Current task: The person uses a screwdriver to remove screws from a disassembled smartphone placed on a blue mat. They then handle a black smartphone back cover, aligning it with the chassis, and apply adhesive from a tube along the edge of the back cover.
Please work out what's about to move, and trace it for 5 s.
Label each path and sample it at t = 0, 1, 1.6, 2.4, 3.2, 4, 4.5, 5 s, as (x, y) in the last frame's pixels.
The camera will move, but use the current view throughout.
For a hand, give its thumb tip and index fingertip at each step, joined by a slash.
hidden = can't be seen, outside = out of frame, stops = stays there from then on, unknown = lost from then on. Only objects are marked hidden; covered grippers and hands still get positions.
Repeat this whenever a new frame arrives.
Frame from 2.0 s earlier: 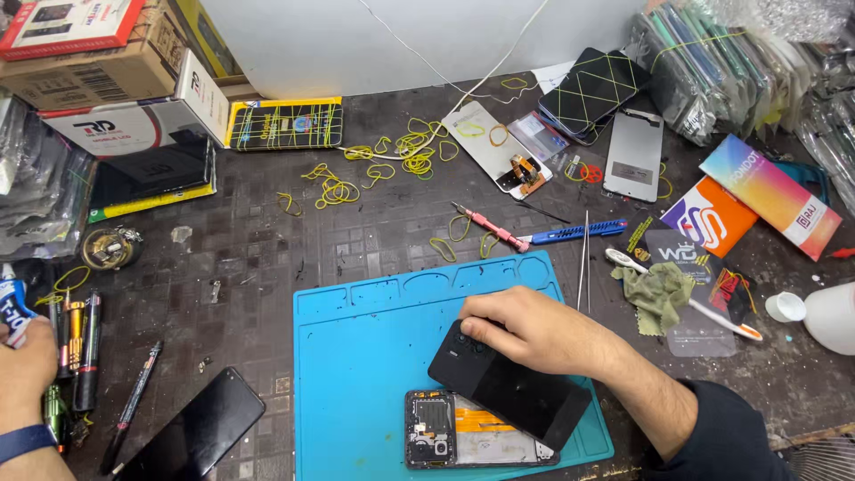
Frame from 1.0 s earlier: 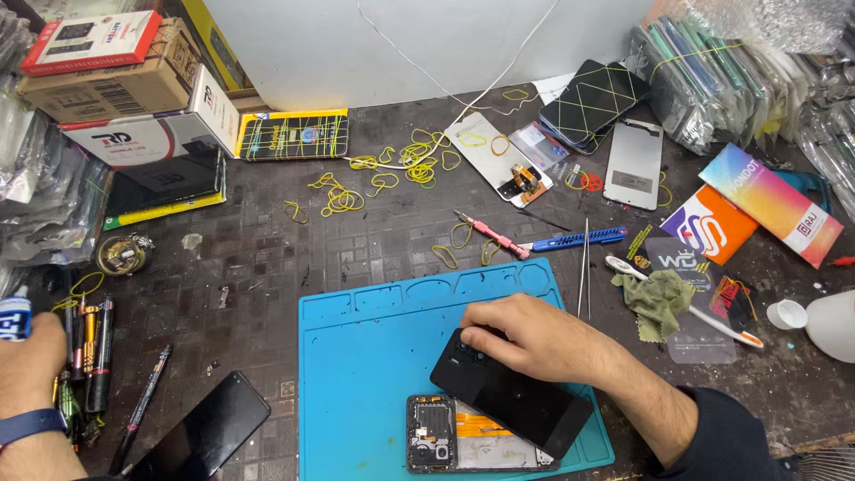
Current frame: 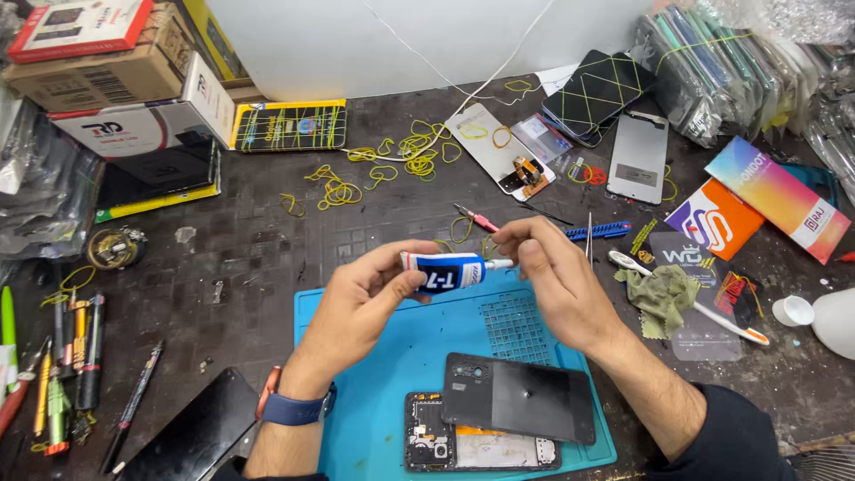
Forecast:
blue and white adhesive tube: (446, 273) (499, 285) (503, 303) (514, 316) (542, 268) (523, 271) (512, 276) (498, 286)
small white tube cap: (502, 265) (478, 345) hidden hidden (453, 340) hidden hidden hidden
left hand: (419, 277)/(431, 250) (464, 338)/(457, 276) (483, 358)/(481, 326) (480, 360)/(479, 329) (472, 338)/(463, 334) (462, 315)/(460, 293) (452, 305)/(450, 293) (450, 308)/(434, 307)
right hand: (511, 249)/(494, 244) (502, 289)/(462, 292) (534, 260)/(477, 298) (540, 273)/(468, 289) (572, 231)/(506, 267) (540, 239)/(490, 267) (527, 250)/(481, 267) (511, 268)/(470, 275)

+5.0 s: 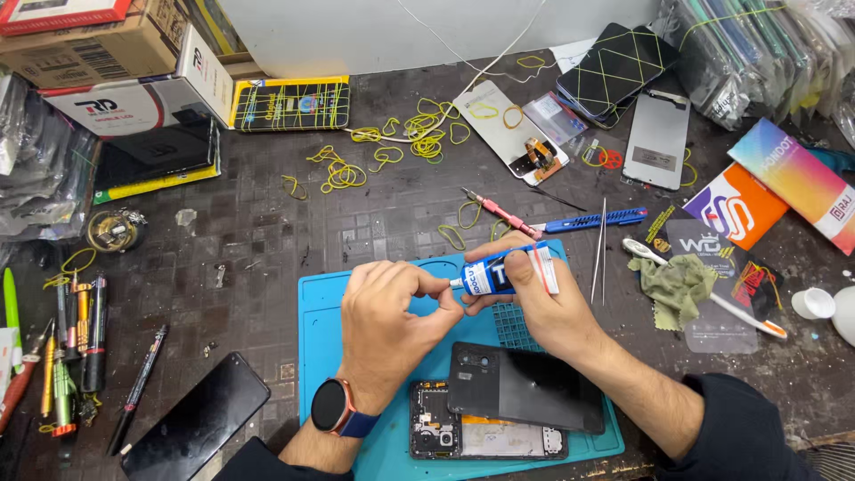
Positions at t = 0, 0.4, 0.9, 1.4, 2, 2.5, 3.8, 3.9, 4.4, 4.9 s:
black smartphone back cover: (526, 387) (526, 387) (526, 387) (526, 387) (526, 387) (526, 387) (523, 339) (522, 340) (521, 343) (520, 347)
blue and white adhesive tube: (502, 273) (504, 269) (523, 259) (532, 251) (544, 245) (556, 235) (558, 442) (538, 440) (523, 438) (529, 435)
left hand: (453, 294)/(436, 293) (452, 292)/(436, 292) (423, 275)/(413, 272) (371, 251)/(366, 272) (340, 227)/(335, 230) (446, 299)/(430, 282) (496, 355)/(515, 340) (496, 358)/(515, 341) (496, 362)/(514, 348) (495, 365)/(513, 349)
right hand: (516, 254)/(474, 260) (518, 244)/(474, 257) (538, 226)/(489, 251) (554, 214)/(499, 244) (559, 205)/(516, 240) (576, 194)/(528, 227) (574, 443)/(557, 407) (556, 446)/(540, 412) (540, 441)/(519, 408) (549, 446)/(532, 408)

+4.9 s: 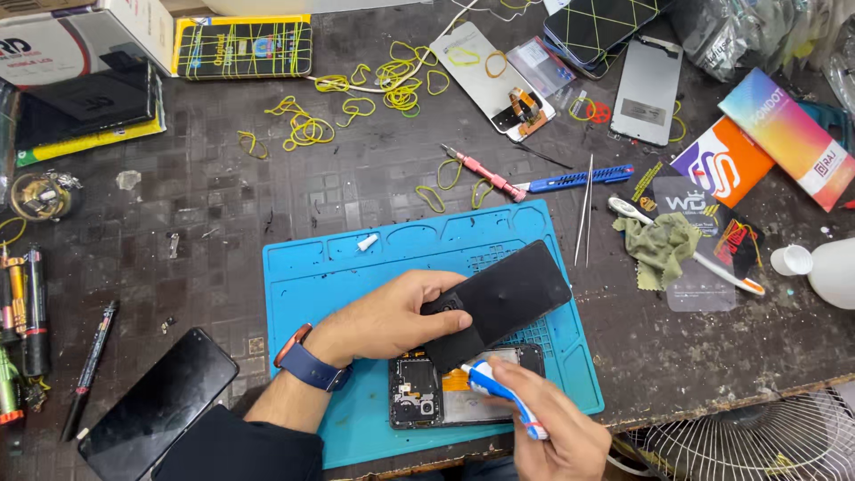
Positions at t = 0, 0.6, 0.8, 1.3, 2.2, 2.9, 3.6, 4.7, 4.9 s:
black smartphone back cover: (494, 305) (496, 306) (497, 305) (497, 308) (498, 309) (513, 310) (456, 323) stops
blue and white adhesive tube: (502, 390) (527, 387) (536, 379) (566, 365) (611, 347) (651, 394) (548, 442) (544, 430) (549, 426)
left hand: (469, 324)/(488, 306) (470, 326)/(489, 308) (470, 326)/(489, 308) (472, 327)/(492, 307) (470, 328)/(490, 308) (459, 318)/(474, 267) (446, 287)/(446, 286) (447, 294)/(447, 290) (446, 295)/(447, 289)
right hand: (522, 399)/(506, 364) (536, 389)/(527, 358) (546, 385)/(539, 348) (577, 371)/(574, 335) (618, 340)/(617, 315) (664, 392)/(650, 364) (555, 437)/(544, 408) (550, 423)/(542, 395) (560, 417)/(551, 392)

